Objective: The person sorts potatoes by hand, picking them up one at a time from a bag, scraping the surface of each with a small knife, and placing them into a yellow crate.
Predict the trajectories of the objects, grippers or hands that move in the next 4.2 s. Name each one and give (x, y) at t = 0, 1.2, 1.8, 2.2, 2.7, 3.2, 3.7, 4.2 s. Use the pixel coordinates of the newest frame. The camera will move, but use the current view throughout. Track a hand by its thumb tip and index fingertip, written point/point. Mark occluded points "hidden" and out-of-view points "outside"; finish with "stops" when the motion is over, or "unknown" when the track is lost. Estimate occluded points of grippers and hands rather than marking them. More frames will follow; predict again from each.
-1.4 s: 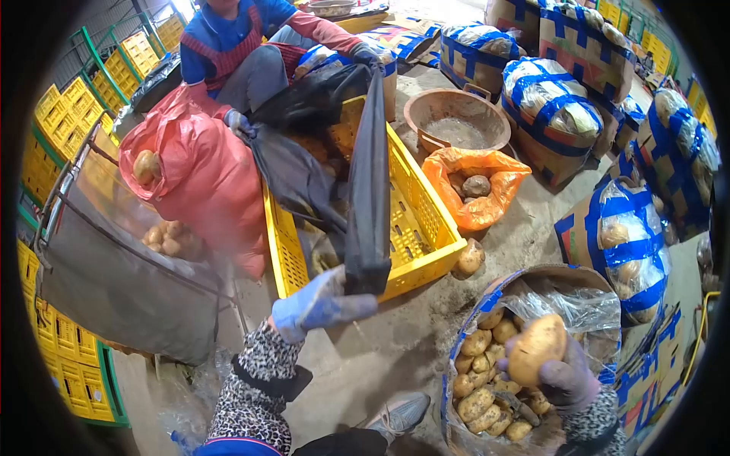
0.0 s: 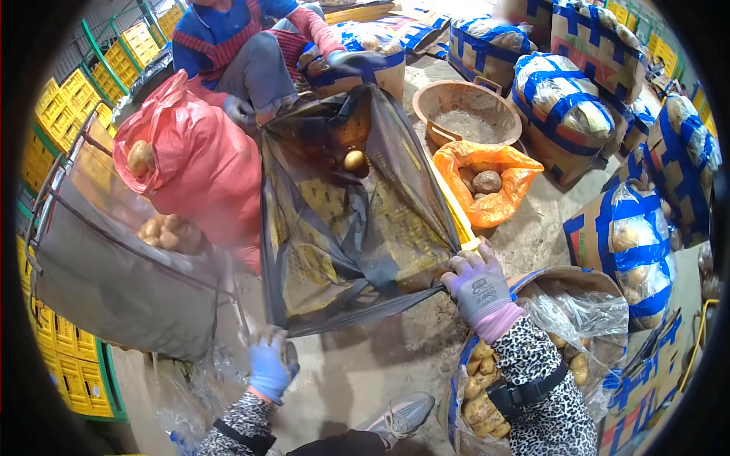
black mesh crate liner: (354, 222) (364, 220) (363, 220) (365, 219) (362, 218) (369, 205) stops
left hand: (289, 347)/(286, 335) (349, 367)/(357, 346) (357, 271)/(350, 273) (353, 294)/(347, 292) (310, 318)/(277, 283) (360, 259)/(363, 256) (386, 252)/(389, 246) (351, 237)/(339, 234)
right hand: (455, 287)/(449, 281) (483, 242)/(489, 224) (461, 270)/(477, 233) (458, 276)/(476, 230) (458, 280)/(478, 231) (462, 280)/(477, 232) (459, 285)/(478, 233) (465, 281)/(483, 226)

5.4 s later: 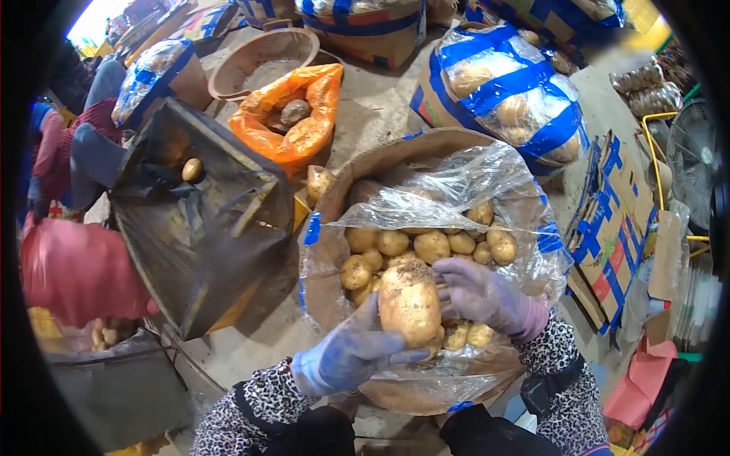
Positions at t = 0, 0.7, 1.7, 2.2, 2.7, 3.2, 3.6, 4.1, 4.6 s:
large dirt-stained potato: (409, 302) hidden hidden outside (503, 444) (487, 449) (399, 439) (287, 440) (310, 439)
small knife: hidden hidden (349, 443) (521, 454) (565, 396) (542, 437) (465, 454) outside outside
right hand: (445, 299)/(438, 269) (467, 377)/(472, 354) outside/(365, 448) outside (562, 412)/(542, 407) outside/(537, 431) outside/(467, 447) outside outside

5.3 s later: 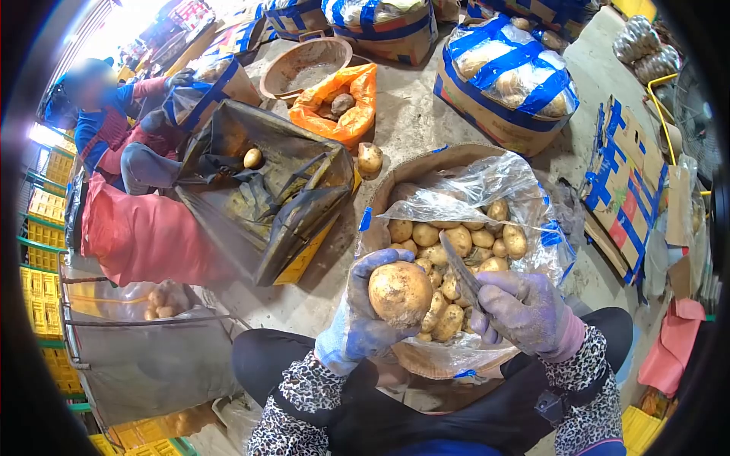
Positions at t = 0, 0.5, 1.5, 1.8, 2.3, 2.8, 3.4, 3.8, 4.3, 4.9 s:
large dirt-stained potato: (400, 293) (415, 283) (212, 293) hidden hidden hidden hidden hidden hidden hidden
oval tan potato: hidden hidden hidden hidden hidden hidden hidden (477, 239) (426, 286) (423, 269)
small knife: (463, 276) (448, 262) hidden hidden hidden hidden hidden (565, 203) (466, 295) (472, 259)
left hand: (425, 338)/(389, 252) (433, 311)/(406, 251) (167, 302)/(226, 264) unknown
right hand: (483, 295)/(466, 286) (447, 284)/(448, 258) (635, 241)/(627, 236) (594, 223)/(589, 212) (534, 238)/(538, 217) (554, 160)/(557, 150) (597, 212)/(600, 211) (576, 236)/(560, 222) (474, 307)/(468, 280) (484, 275)/(481, 265)

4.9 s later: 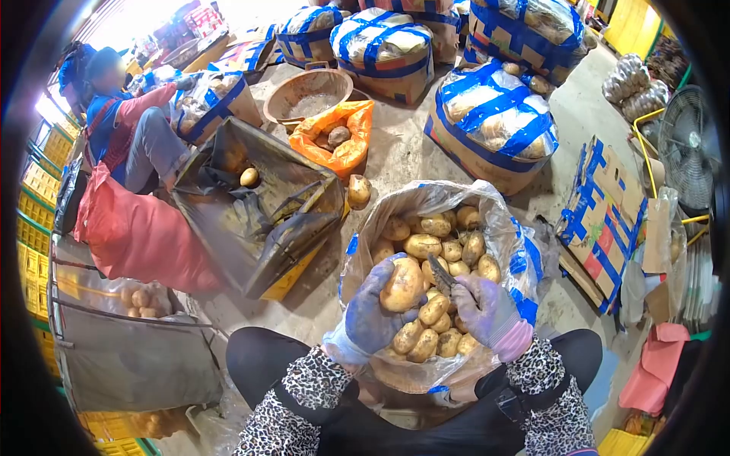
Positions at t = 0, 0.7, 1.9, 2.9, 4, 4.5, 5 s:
small knife: (445, 279) (434, 300) (438, 284) (446, 286) (444, 288) (544, 233) (553, 247)
left hand: (406, 293)/(408, 263) (418, 296)/(402, 256) (428, 293)/(400, 254) (379, 258)/(412, 264) (377, 261)/(412, 267) (371, 263)/(403, 265) (379, 260)/(418, 261)
right hand: (455, 293)/(453, 286) (450, 301)/(450, 297) (452, 291)/(454, 289) (458, 294)/(459, 285) (453, 306)/(454, 291) (540, 247)/(535, 225) (567, 283)/(555, 261)

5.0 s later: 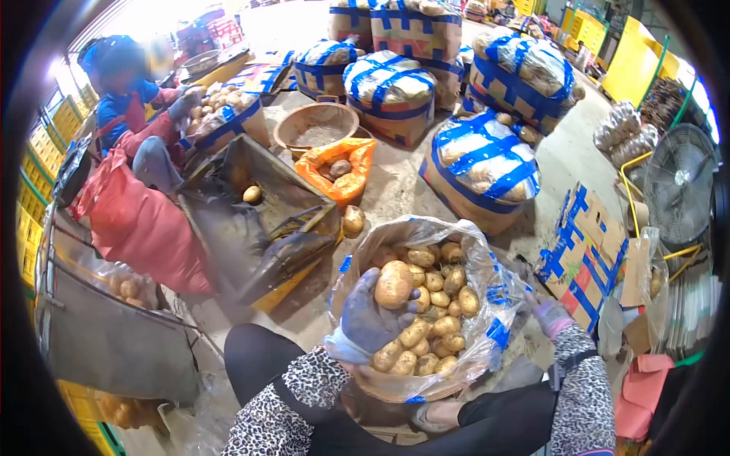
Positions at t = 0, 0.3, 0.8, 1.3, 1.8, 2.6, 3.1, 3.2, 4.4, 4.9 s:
large oblong yellow potato: hidden hidden hidden hidden hidden (417, 323) (414, 303) (415, 302) (423, 317) (427, 306)
small knife: (528, 279) hidden hidden hidden (492, 301) (458, 297) (445, 290) (444, 290) (453, 307) (455, 306)
left hand: (372, 271)/(404, 275) (374, 296)/(386, 264) unknown
right hand: (540, 312)/(530, 292) (545, 296)/(547, 261) (440, 337)/(432, 319) (491, 321)/(495, 298) (504, 329)/(508, 303) (448, 308)/(441, 295) (436, 292)/(425, 293) (431, 295)/(426, 294) (438, 308)/(433, 294) (437, 298)/(435, 293)

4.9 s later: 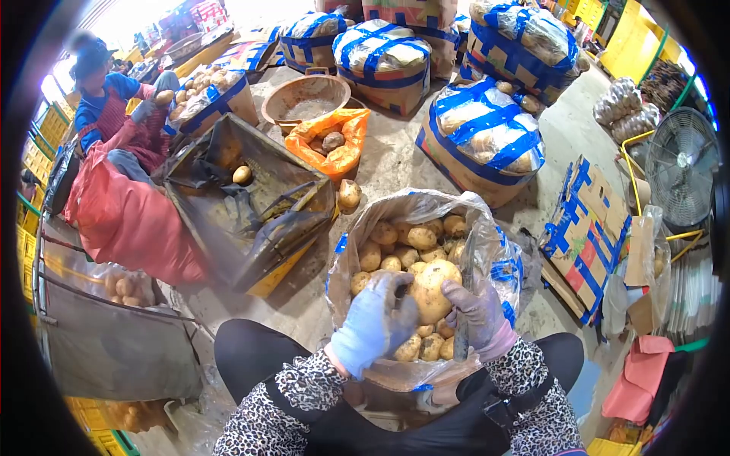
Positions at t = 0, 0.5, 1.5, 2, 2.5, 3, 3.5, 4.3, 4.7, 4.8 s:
large oblong yellow potato: (435, 291) (448, 278) (396, 279) hidden hidden hidden hidden hidden hidden hidden
plump round potato: hidden hidden hidden hidden hidden (402, 295) (387, 292) (395, 276) (400, 282) (400, 280)
small knife: (465, 291) (481, 292) (458, 271) (470, 272) (488, 279) (475, 271) (415, 315) (416, 297) (440, 278) (438, 284)
left hand: (406, 297)/(408, 277) (384, 298)/(374, 250) (360, 251)/(409, 254) (270, 201)/(276, 200) (394, 243)/(393, 233) (382, 273)/(413, 268) (374, 271)/(397, 267) (404, 282)/(398, 259) (381, 265)/(406, 256) (386, 269)/(407, 255)
right hand: (446, 282)/(443, 276) (466, 272)/(464, 264) (459, 282)/(450, 287) (469, 285)/(461, 287) (492, 299)/(489, 290) (479, 294)/(465, 288) (425, 319)/(421, 298) (429, 316)/(429, 292) (448, 296)/(446, 281) (445, 302)/(443, 285)

